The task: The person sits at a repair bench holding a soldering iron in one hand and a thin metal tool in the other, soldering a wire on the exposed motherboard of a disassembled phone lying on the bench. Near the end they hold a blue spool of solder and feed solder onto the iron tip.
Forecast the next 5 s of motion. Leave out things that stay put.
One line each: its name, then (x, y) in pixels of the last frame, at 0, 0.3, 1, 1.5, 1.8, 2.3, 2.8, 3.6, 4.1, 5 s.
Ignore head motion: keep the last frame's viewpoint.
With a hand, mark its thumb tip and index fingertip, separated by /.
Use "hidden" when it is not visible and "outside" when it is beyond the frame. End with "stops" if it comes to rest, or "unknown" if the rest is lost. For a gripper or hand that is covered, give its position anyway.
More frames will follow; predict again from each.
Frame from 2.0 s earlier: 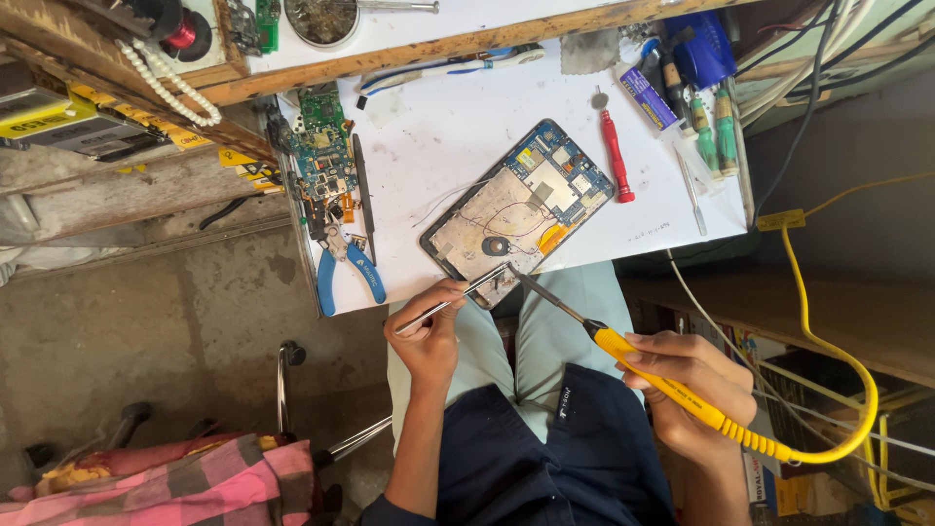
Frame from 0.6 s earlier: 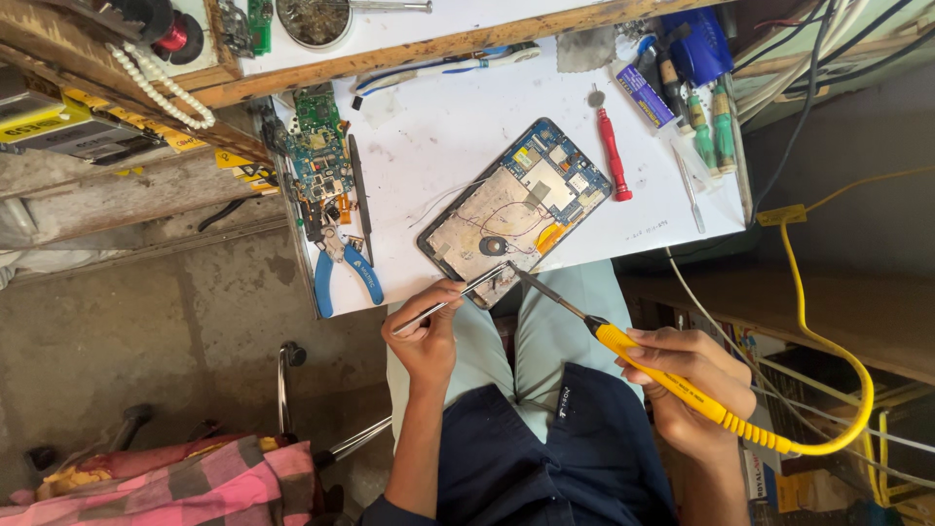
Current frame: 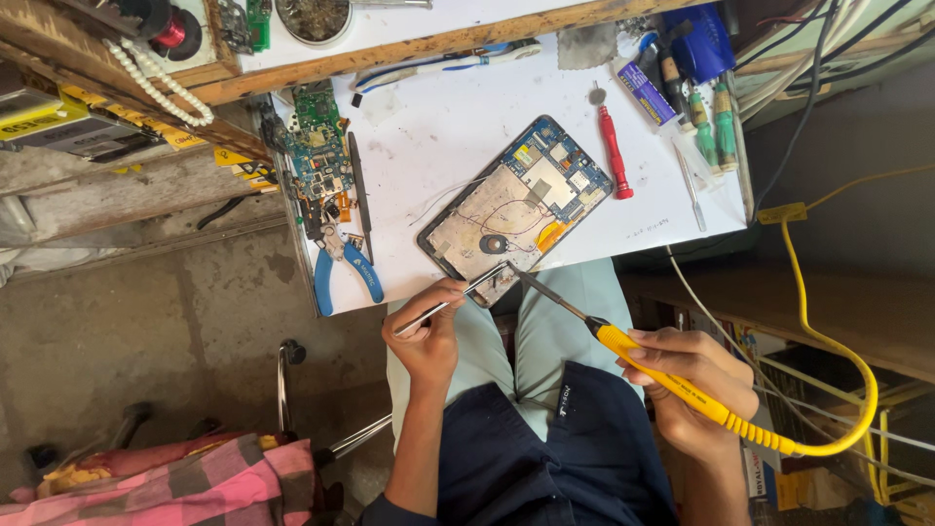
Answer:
yellow soldering iron: (653, 368) (653, 369) (651, 371) (652, 369) (653, 370) (649, 369) (649, 369) (662, 363) (672, 353) (675, 343)
right hand: (628, 358)/(637, 352) (631, 359)/(637, 351) (630, 361)/(636, 352) (625, 360)/(636, 351) (626, 362)/(636, 353) (626, 360)/(634, 350) (629, 360)/(635, 350) (640, 356)/(648, 344) (657, 353)/(665, 342) (669, 353)/(675, 335)

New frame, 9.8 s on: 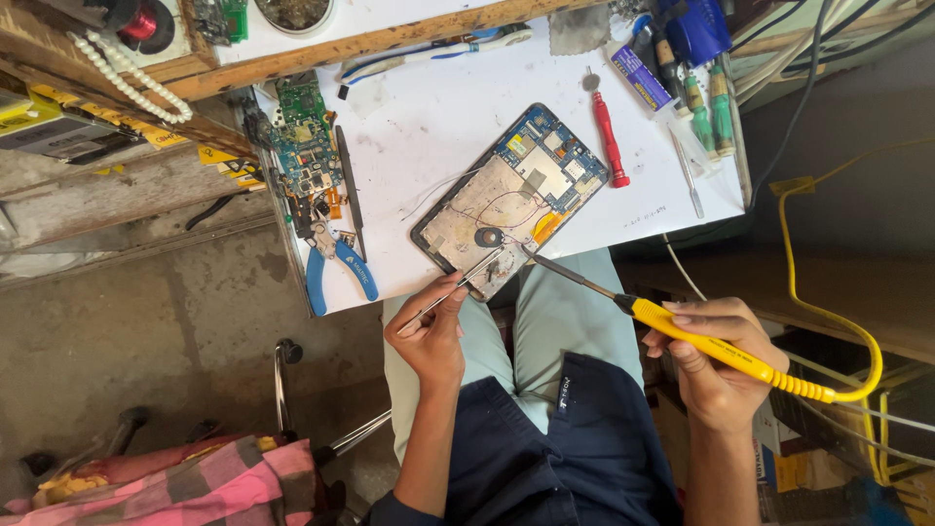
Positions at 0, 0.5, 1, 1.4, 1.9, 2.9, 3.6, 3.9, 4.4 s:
yellow soldering iron: (681, 329) (685, 330) (689, 330) (685, 331) (684, 331) (682, 327) (674, 329) (667, 328) (661, 333)
metal tweezers: (449, 291) (438, 293) (433, 291) (423, 297) (420, 290) (426, 291) (445, 299) stops
left hand: (462, 291)/(450, 285) (448, 293)/(439, 284) (435, 286)/(430, 281) (427, 296)/(418, 286) (432, 293)/(417, 286) (435, 292)/(423, 286) (458, 297)/(447, 294) (459, 294)/(451, 293) (459, 294)/(457, 294)
right hand: (675, 339)/(681, 323) (679, 339)/(683, 328) (685, 340)/(688, 329) (682, 341)/(686, 324) (681, 341)/(684, 323) (679, 339)/(680, 325) (672, 339)/(673, 322) (665, 337)/(668, 321) (655, 340)/(660, 328)

